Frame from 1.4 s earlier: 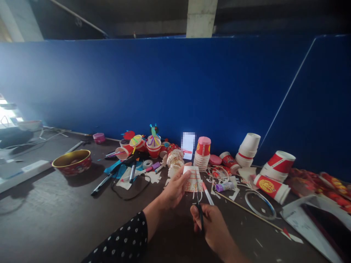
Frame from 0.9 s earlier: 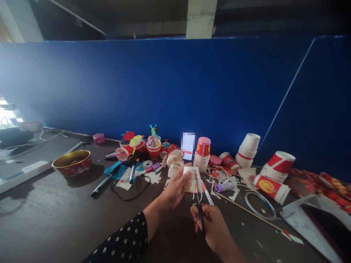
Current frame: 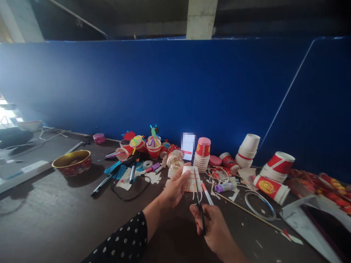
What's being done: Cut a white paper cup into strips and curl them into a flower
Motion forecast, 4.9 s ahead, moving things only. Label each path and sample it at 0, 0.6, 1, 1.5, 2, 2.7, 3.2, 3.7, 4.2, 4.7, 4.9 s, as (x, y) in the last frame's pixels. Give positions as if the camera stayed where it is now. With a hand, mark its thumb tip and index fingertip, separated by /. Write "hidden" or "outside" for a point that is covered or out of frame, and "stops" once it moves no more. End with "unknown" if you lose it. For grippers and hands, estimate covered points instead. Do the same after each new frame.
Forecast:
white paper cup with red print: (191, 179) (190, 178) (190, 178) (189, 179) (188, 179) (187, 177) (186, 174) (188, 176) stops
black-handled scissors: (200, 206) (201, 206) (200, 206) (199, 206) (198, 204) (196, 205) (195, 211) stops
left hand: (191, 171)/(190, 163) (188, 169)/(189, 162) (187, 169)/(192, 170) (186, 169)/(191, 171) (186, 169)/(191, 166) (183, 166)/(190, 168) (181, 165)/(187, 167) (186, 167)/(189, 168) stops
right hand: (190, 205)/(199, 229) (192, 203)/(199, 226) (191, 204)/(197, 225) (191, 206)/(197, 227) (188, 208)/(195, 229) (187, 212)/(195, 228) (184, 214)/(194, 229) (185, 211)/(195, 228) stops

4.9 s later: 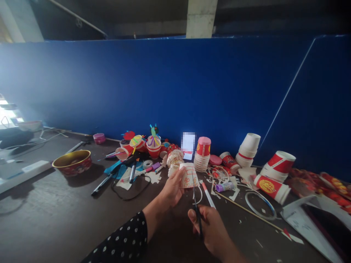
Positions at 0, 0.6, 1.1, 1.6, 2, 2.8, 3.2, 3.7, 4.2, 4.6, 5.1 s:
left hand: (186, 167)/(189, 168) (185, 166)/(189, 167) (186, 167)/(186, 161) (190, 171)/(190, 162) (191, 171)/(190, 162) (189, 169)/(189, 162) (187, 169)/(194, 169) (186, 168)/(193, 171) (180, 164)/(188, 167) stops

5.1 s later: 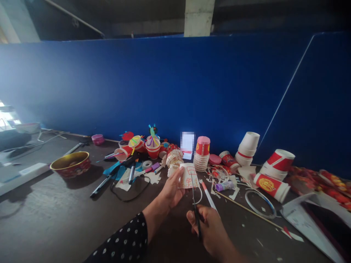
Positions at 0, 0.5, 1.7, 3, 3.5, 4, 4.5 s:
left hand: (184, 166)/(190, 168) (185, 167)/(189, 168) (184, 165)/(185, 158) (188, 170)/(189, 161) (188, 169)/(188, 160) (185, 169)/(191, 168) (182, 165)/(188, 166)
right hand: (185, 211)/(194, 227) (187, 209)/(195, 228) (187, 208)/(195, 228) (188, 206)/(195, 227) (189, 205)/(197, 227) (190, 204)/(196, 225) (188, 208)/(192, 227)

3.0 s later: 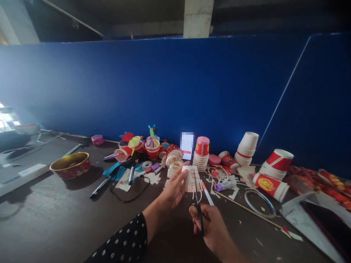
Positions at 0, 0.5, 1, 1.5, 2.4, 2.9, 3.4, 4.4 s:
white paper cup with red print: (191, 179) (190, 178) (189, 178) (186, 174) stops
black-handled scissors: (198, 205) (199, 206) (199, 205) (196, 206) (195, 212) stops
left hand: (188, 170)/(189, 161) (188, 169)/(188, 161) (185, 169)/(190, 168) (181, 166)/(188, 166) (183, 165)/(184, 161) (185, 167)/(186, 161) stops
right hand: (188, 206)/(195, 227) (189, 205)/(197, 227) (190, 204)/(196, 225) (188, 208)/(192, 227) (183, 212)/(192, 224) stops

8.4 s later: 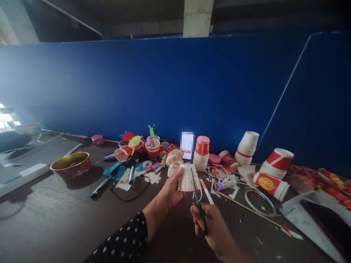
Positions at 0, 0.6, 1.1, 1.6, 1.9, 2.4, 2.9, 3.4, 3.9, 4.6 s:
white paper cup with red print: (188, 178) (182, 172) (185, 175) (187, 176) (187, 175) (187, 175) (186, 174) (187, 174) (190, 179) (190, 179)
black-handled scissors: (200, 206) (194, 209) (196, 212) (196, 211) (196, 210) (196, 209) (196, 208) stops
left hand: (184, 167)/(190, 165) (177, 162)/(186, 163) (181, 165)/(186, 162) (182, 166)/(187, 162) (183, 165)/(186, 161) (183, 165)/(185, 160) (182, 165)/(186, 161) (183, 165)/(184, 159) (187, 169)/(188, 161) (187, 169)/(187, 162)
right hand: (190, 204)/(194, 224) (184, 213)/(192, 228) (184, 212)/(193, 224) (184, 211)/(195, 223) (184, 212)/(193, 223) (184, 210)/(197, 226) (186, 209)/(196, 228) stops

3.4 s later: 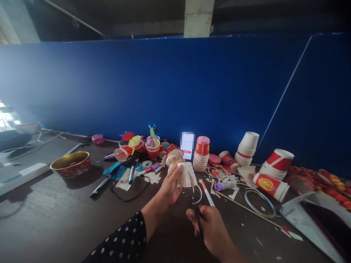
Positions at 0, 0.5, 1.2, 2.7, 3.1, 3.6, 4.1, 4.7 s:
left hand: (182, 165)/(184, 159) (187, 169)/(188, 161) (187, 169)/(187, 162) (186, 167)/(187, 161) (186, 168)/(187, 161) (185, 167)/(187, 161) (185, 168)/(190, 167) (179, 164)/(184, 164)

